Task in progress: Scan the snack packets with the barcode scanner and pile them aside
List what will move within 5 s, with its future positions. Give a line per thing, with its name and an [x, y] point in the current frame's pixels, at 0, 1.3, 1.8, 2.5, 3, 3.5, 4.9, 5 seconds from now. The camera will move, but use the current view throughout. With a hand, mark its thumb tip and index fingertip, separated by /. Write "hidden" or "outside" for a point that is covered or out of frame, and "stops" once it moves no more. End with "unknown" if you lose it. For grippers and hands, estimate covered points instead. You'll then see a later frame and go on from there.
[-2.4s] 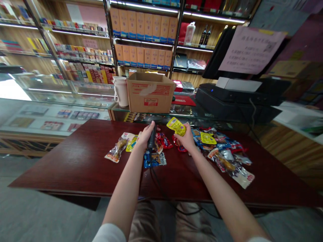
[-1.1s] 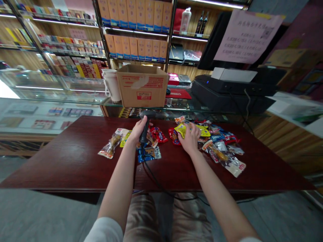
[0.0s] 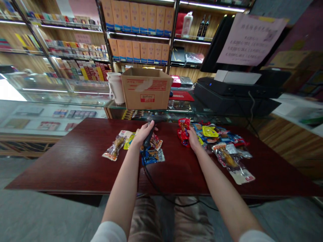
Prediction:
black corded barcode scanner: [149, 134] [143, 132] [153, 133] [156, 134] [155, 134] [142, 129] [163, 132] [163, 131]
red snack packet: [184, 128] [184, 136] stops
clear meat snack packet with orange trim: [156, 142] [156, 142] [163, 137] [182, 123] [182, 124] [185, 125] stops
red snack packet: [155, 131] [155, 131] [155, 131] [155, 131] [155, 131] [155, 131] [180, 129] [179, 129]
left hand: [154, 120]/[156, 127] [147, 120]/[148, 128] [153, 119]/[158, 126] [160, 121]/[164, 127] [158, 120]/[161, 128] [143, 117]/[145, 123] [166, 125]/[168, 132] [165, 125]/[168, 133]
right hand: [187, 129]/[183, 127] [189, 132]/[190, 127] [164, 144]/[166, 135] [180, 131]/[187, 130] [182, 130]/[188, 128] [181, 130]/[180, 125] [179, 132]/[182, 127] [179, 132]/[182, 127]

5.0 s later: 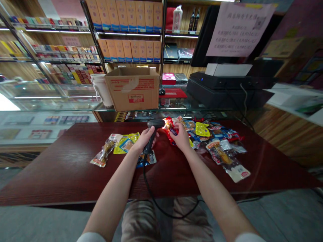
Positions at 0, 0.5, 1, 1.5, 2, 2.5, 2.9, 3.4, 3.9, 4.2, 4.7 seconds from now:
black corded barcode scanner: [152, 132] [143, 133] [132, 134] [130, 127] [134, 130] [139, 132] [147, 135] stops
red snack packet: [169, 128] [174, 124] [189, 127] [189, 127] [189, 127] [189, 127] hidden hidden hidden hidden hidden
blue snack packet: [143, 160] [143, 160] [143, 160] [160, 142] [160, 141] [169, 131] [175, 123] [175, 123] [174, 124] [175, 126] [176, 123]
left hand: [154, 126]/[158, 133] [145, 121]/[150, 127] [131, 123]/[137, 128] [124, 117]/[134, 122] [133, 119]/[141, 123] [140, 120]/[148, 127] [150, 123]/[155, 129] [148, 123]/[156, 128] stops
right hand: [170, 132]/[173, 126] [176, 129]/[180, 123] [160, 144]/[161, 135] [165, 137]/[162, 132] [156, 143]/[164, 134] [166, 134]/[170, 126] [177, 126]/[180, 124] [180, 129]/[179, 134] [180, 128]/[178, 129] [179, 129]/[179, 126] [176, 126]/[178, 125]

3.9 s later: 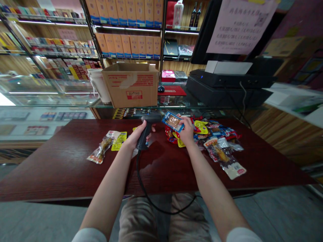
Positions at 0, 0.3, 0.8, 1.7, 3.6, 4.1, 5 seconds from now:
black corded barcode scanner: [146, 131] [145, 130] [146, 131] [146, 132] [141, 131] [132, 129] [146, 133]
blue snack packet: [173, 122] [174, 123] [175, 120] [173, 120] [180, 121] [182, 122] hidden
blue snack packet: [142, 139] [142, 139] [142, 139] [142, 139] [142, 139] [145, 139] [179, 125]
left hand: [146, 119]/[155, 125] [146, 119]/[155, 125] [147, 119]/[156, 125] [148, 120]/[156, 126] [141, 120]/[145, 126] [131, 116]/[140, 121] [149, 123]/[155, 130]
right hand: [178, 126]/[177, 126] [177, 127]/[177, 124] [175, 124]/[177, 123] [175, 124]/[180, 115] [175, 125]/[177, 120] [151, 144]/[154, 139] [188, 119]/[189, 118]

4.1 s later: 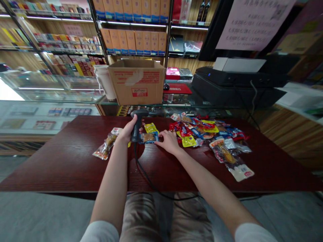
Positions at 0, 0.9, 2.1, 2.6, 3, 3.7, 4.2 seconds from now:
black corded barcode scanner: [137, 126] [151, 131] [152, 133] [134, 127] [136, 128] [150, 128] [131, 128]
blue snack packet: [150, 137] [185, 124] hidden [205, 126] stops
yellow snack packet: [151, 128] [151, 128] [151, 128] [159, 133] [168, 125] [169, 124] [194, 122]
left hand: [137, 114]/[145, 119] [155, 121]/[160, 128] [154, 121]/[159, 128] [135, 115]/[140, 122] [139, 116]/[145, 122] [153, 118]/[159, 124] [140, 116]/[138, 122]
right hand: [155, 142]/[158, 138] [194, 118]/[195, 117] [192, 121]/[200, 111] [157, 140]/[164, 133] [167, 133]/[169, 123] [167, 131]/[171, 121] [191, 122]/[199, 115]

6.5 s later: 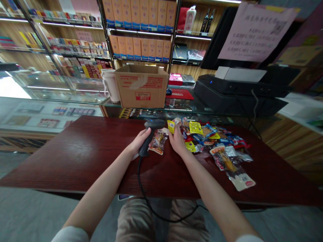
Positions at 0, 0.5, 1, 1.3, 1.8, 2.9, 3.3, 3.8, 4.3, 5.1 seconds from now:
black corded barcode scanner: [149, 136] [151, 136] [142, 133] [137, 131] [138, 131] [147, 132] [146, 132] [152, 134] [207, 152] [220, 157]
yellow snack packet: [172, 126] [172, 126] [190, 126] [183, 140] [183, 140] [183, 140] [183, 140] [183, 140] [180, 142] [178, 145]
clear chicken leg packet with white top: [159, 141] [159, 141] [159, 141] [159, 140] [157, 142] [167, 129] [190, 121] [198, 126] stops
left hand: [151, 128]/[157, 133] [152, 129]/[158, 136] [145, 122]/[151, 128] [140, 119]/[146, 126] [141, 120]/[147, 126] [148, 125]/[155, 129] [146, 123]/[154, 129] [152, 127]/[155, 128] unknown
right hand: [170, 131]/[170, 122] [173, 130]/[176, 121] [188, 126]/[192, 121] [158, 141]/[166, 139] [158, 146]/[161, 136] [165, 134]/[168, 125] [189, 126]/[196, 119] [186, 128]/[187, 125] [203, 159]/[204, 149] [217, 160]/[215, 156]

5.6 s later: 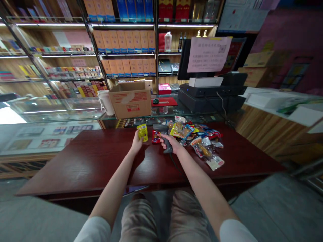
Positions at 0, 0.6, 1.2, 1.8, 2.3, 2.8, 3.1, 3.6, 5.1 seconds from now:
black corded barcode scanner: [165, 136] [161, 139] [180, 133] [182, 133] [181, 133] [175, 136] [175, 136] [171, 141] [189, 132]
red snack packet: [156, 137] [156, 137] [156, 137] [159, 134] [154, 130] [148, 132] [149, 134] [144, 131] [123, 143]
yellow snack packet: [143, 132] [145, 134] [126, 140] stops
left hand: [143, 138]/[141, 131] [144, 141]/[143, 132] [122, 142]/[119, 140] [161, 139]/[154, 135] [151, 130]/[150, 130] [146, 128]/[151, 131] [147, 131]/[154, 131] [144, 128]/[144, 125] [143, 135]/[137, 131]
right hand: [161, 136]/[160, 136] [155, 140]/[157, 140] [176, 129]/[177, 132] [179, 129]/[178, 132] [179, 129]/[178, 134] [174, 131]/[171, 136] [174, 131]/[170, 136] [167, 138]/[165, 142] [185, 128]/[185, 130]

